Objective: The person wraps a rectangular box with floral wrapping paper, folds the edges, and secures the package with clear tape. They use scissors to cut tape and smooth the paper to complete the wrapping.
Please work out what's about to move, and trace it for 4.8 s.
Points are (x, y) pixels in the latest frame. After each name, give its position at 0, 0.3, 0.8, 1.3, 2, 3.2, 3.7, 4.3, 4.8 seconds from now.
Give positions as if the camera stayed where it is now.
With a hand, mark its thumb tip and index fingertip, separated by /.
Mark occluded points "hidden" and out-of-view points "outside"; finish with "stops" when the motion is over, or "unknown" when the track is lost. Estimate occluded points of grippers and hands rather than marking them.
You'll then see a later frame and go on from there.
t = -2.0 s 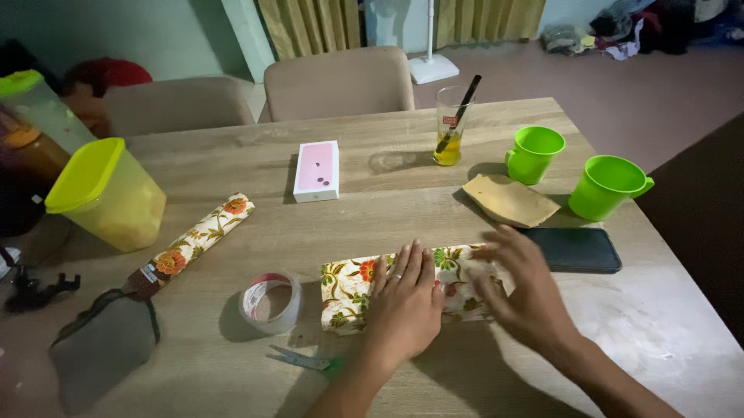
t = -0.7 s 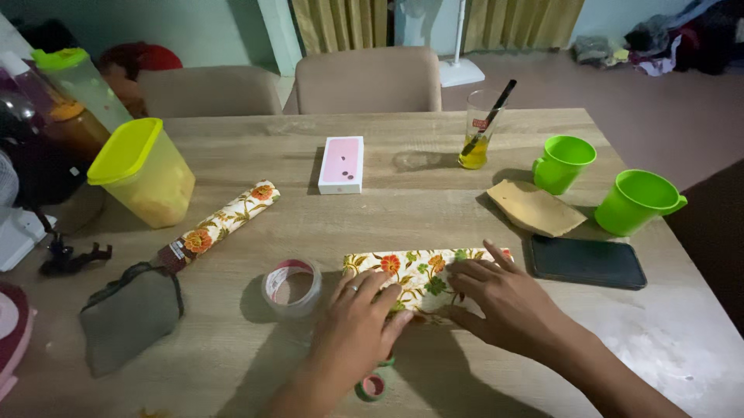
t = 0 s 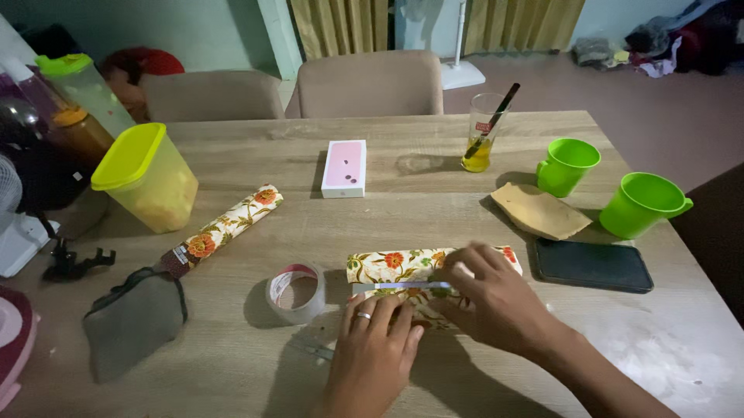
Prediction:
roll of clear tape: (296, 293) (296, 293) (296, 293) (296, 293) (296, 293) (302, 288) (299, 277) (300, 282) (304, 286)
left hand: (421, 334)/(408, 310) (419, 333)/(407, 309) (405, 319)/(399, 297) (401, 318)/(398, 294) (397, 301)/(390, 295) (294, 294)/(293, 287) (273, 294)/(283, 289) (276, 293)/(288, 291) (275, 295)/(289, 292)
right hand: (438, 309)/(439, 278) (427, 325)/(423, 288) (420, 325)/(409, 289) (425, 331)/(410, 288) (424, 341)/(409, 290) (348, 295)/(344, 261) (326, 288)/(333, 257) (330, 278)/(334, 270) (338, 274)/(337, 280)

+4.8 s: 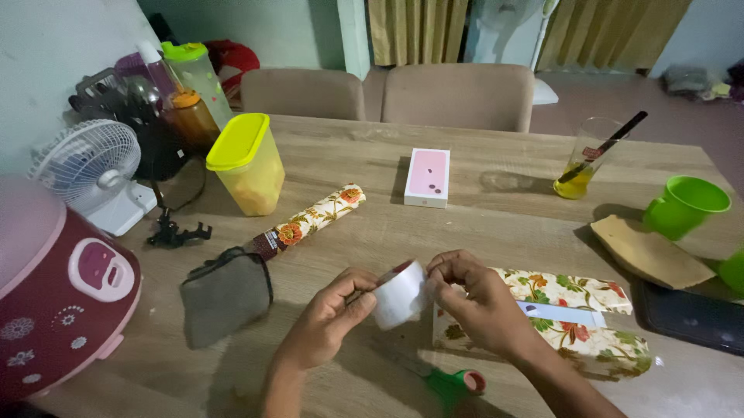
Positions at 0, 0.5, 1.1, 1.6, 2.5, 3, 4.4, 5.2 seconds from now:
roll of clear tape: (399, 295) (391, 286) (373, 296) (361, 303) (358, 304) (346, 298) (351, 307) (351, 307)
piece of clear tape: hidden hidden hidden hidden (395, 274) (418, 248) (438, 289) (400, 261)
left hand: (370, 299)/(381, 298) (363, 291)/(373, 291) (374, 299)/(363, 262) (368, 317)/(375, 255) (362, 310)/(366, 248) (354, 307)/(356, 255) (428, 276)/(438, 285) (402, 266)/(390, 271)
right hand: (433, 287)/(429, 294) (414, 300)/(419, 273) (403, 298)/(407, 285) (394, 294)/(398, 288) (407, 273)/(395, 273) (444, 235)/(423, 241) (468, 336)/(474, 322) (485, 405)/(486, 381)

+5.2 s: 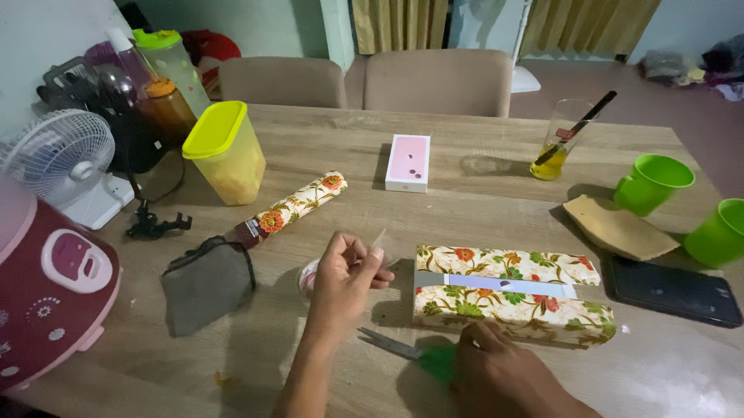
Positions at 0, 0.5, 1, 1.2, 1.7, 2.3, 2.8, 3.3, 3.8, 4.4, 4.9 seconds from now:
green-handled scissors: (425, 356) (497, 280) (480, 224) (488, 251) (501, 341) (518, 329) (512, 329) (496, 330) (499, 339) (475, 343) (463, 334)
piece of clear tape: (378, 243) (377, 247) (430, 283) (430, 279) (404, 258) (429, 284) (430, 276) (428, 269) (422, 261) (406, 251) (392, 256)
left hand: (379, 247)/(368, 253) (369, 250)/(369, 255) (422, 287)/(434, 273) (422, 289)/(430, 266) (403, 279)/(417, 237) (427, 303)/(446, 260) (425, 294)/(445, 251) (418, 288)/(443, 246) (408, 281)/(439, 241) (397, 266)/(426, 228) (379, 273)/(409, 231)
right hand: (464, 379)/(464, 356) (490, 316)/(491, 318) (475, 257)/(456, 258) (496, 304)/(475, 297) (538, 395)/(508, 368) (572, 372)/(558, 369) (559, 369)/(560, 371) (532, 372)/(523, 371) (512, 397)/(520, 397) (498, 390)/(496, 388) (488, 378)/(489, 378)

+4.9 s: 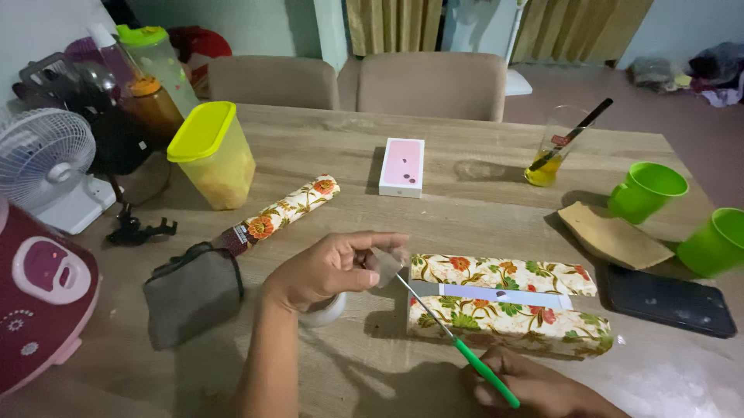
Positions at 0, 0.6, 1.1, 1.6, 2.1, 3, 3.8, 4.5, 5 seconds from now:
piece of clear tape: (387, 266) (394, 272) (390, 271) (391, 272) (395, 274) (400, 276) stops
left hand: (374, 284)/(405, 240) (385, 292)/(412, 253) (380, 291)/(410, 250) (381, 290)/(411, 249) (384, 293)/(415, 252) (389, 294)/(419, 252) (390, 293)/(422, 250) stops
right hand: (483, 390)/(484, 389) (481, 389)/(490, 396) (482, 389)/(491, 393) (476, 391)/(500, 396) (478, 385)/(489, 393) (480, 384)/(490, 393) (471, 379)/(508, 394) (473, 376)/(509, 397) (473, 369)/(502, 384)

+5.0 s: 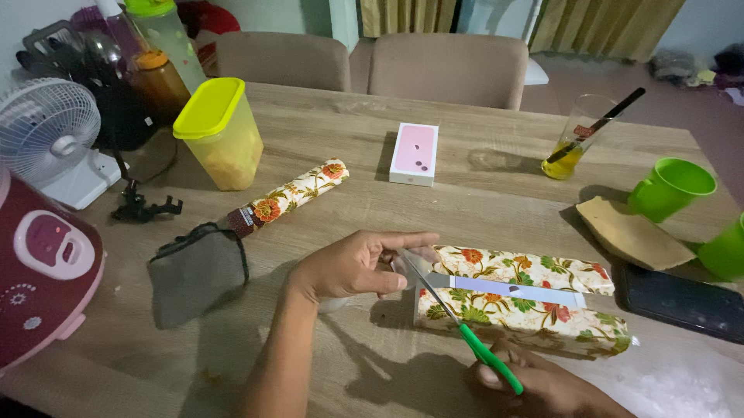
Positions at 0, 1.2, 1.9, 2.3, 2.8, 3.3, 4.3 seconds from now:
green-handled scissors: (465, 330) (492, 316) (491, 317) (474, 333) (481, 337) (479, 325) (472, 325)
piece of clear tape: (413, 266) (428, 259) (402, 215) (391, 230) (402, 242) (406, 253) (421, 267)
left hand: (404, 286)/(434, 240) (415, 268)/(433, 255) (388, 229)/(399, 229) (396, 239)/(390, 234) (393, 241)/(407, 237) (399, 256)/(417, 245) (419, 281)/(435, 258)
right hand: (480, 363)/(509, 379) (534, 347)/(510, 354) (497, 366)/(497, 372) (488, 377)/(495, 376) (509, 391)/(532, 398) (514, 358)/(526, 378) (506, 350)/(517, 381)

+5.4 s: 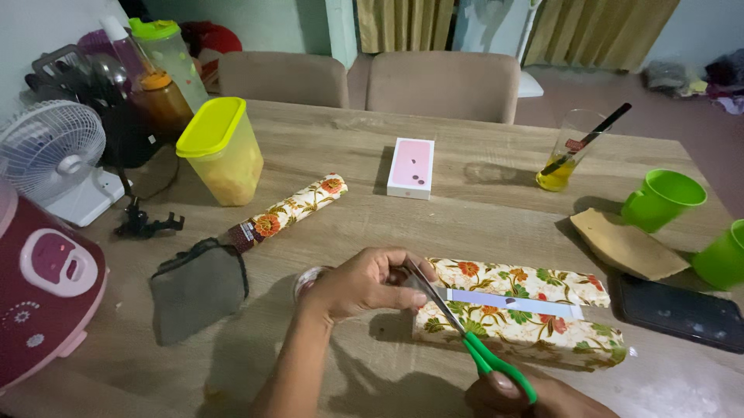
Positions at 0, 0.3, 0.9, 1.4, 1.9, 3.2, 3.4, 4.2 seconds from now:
green-handled scissors: (470, 338) (471, 342) (450, 315) (466, 306) (468, 306) (498, 275) (490, 283) (482, 316)
piece of clear tape: (421, 282) (416, 280) (420, 249) (432, 239) (442, 236) (426, 222) (419, 224) (435, 223)
left hand: (420, 301)/(432, 281) (415, 295)/(429, 278) (412, 262)/(431, 245) (428, 251)/(448, 233) (432, 250)/(456, 224) (423, 237)/(423, 196) (422, 232)/(410, 218) (411, 246)/(427, 223)
right hand: (498, 356)/(504, 386) (498, 356)/(502, 385) (462, 364)/(474, 378) (483, 347)/(492, 374) (482, 344)/(500, 373) (509, 304)/(525, 340) (503, 317)/(519, 350) (504, 362)/(533, 375)

